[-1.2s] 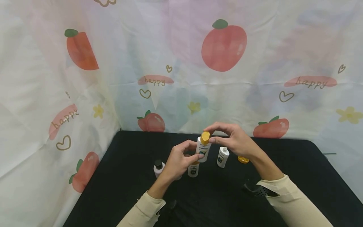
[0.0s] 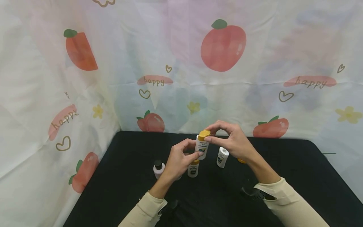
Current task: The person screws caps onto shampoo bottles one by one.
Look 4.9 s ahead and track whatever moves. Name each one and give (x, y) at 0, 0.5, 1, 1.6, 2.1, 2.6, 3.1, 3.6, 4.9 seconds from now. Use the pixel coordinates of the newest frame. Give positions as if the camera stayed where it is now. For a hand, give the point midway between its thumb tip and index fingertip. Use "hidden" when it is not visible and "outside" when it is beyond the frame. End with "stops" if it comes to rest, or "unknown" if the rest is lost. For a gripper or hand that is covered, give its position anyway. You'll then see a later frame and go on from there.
white shampoo bottle: (201, 148) (201, 146) (201, 147) (202, 148) (202, 148) (204, 149) (207, 153) (207, 157) (207, 166)
gold bottle cap: (204, 135) (204, 134) (204, 134) (205, 134) (204, 133) (206, 134) (209, 141) (208, 145) (208, 156)
left hand: (208, 148) (207, 147) (208, 148) (208, 149) (208, 148) (210, 148) (214, 146) (214, 149) (215, 159)
right hand: (213, 136) (212, 135) (211, 135) (211, 134) (210, 133) (212, 135) (214, 142) (214, 145) (214, 157)

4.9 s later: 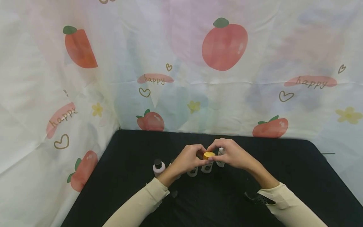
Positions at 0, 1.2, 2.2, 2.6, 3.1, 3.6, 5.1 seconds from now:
white shampoo bottle: (221, 158) (221, 158) (221, 158) (221, 158) (221, 158) (223, 157) (218, 145)
gold bottle cap: (243, 160) (243, 160) (243, 160) (243, 160) (243, 160) (244, 158) (238, 153)
left hand: (215, 159) (214, 161) (224, 154) (229, 152) (231, 152) (231, 152) (226, 141)
right hand: (214, 156) (214, 159) (234, 146) (240, 150) (245, 156) (248, 159) (241, 153)

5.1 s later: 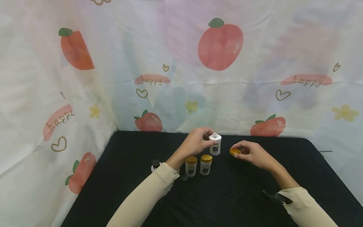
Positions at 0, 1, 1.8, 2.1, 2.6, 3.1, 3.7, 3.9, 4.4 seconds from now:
white shampoo bottle: (215, 145) (201, 135) (197, 135) (196, 134) (196, 138) (196, 144) (200, 148) stops
gold bottle cap: (235, 152) (227, 147) (225, 144) (223, 140) (220, 136) (218, 136) (215, 136) (214, 134) (208, 131)
left hand: (223, 140) (208, 126) (203, 127) (203, 129) (203, 135) (202, 142) (206, 146) stops
right hand: (238, 152) (231, 149) (228, 143) (228, 140) (225, 137) (224, 137) (220, 136) (220, 135) (216, 133)

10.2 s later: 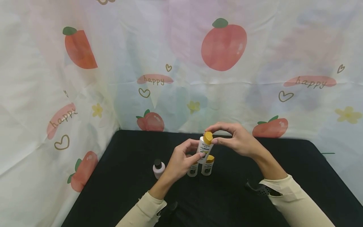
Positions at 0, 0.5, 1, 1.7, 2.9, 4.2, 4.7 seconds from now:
white shampoo bottle: (204, 151) (203, 148) (204, 147) (204, 148) (208, 148) (222, 151) (222, 156)
gold bottle cap: (208, 137) (206, 136) (207, 133) (207, 134) (210, 136) (224, 139) (225, 146)
left hand: (211, 149) (209, 147) (210, 146) (210, 146) (214, 144) (229, 144) (229, 150)
right hand: (216, 137) (215, 136) (215, 134) (214, 135) (215, 137) (230, 140) (230, 146)

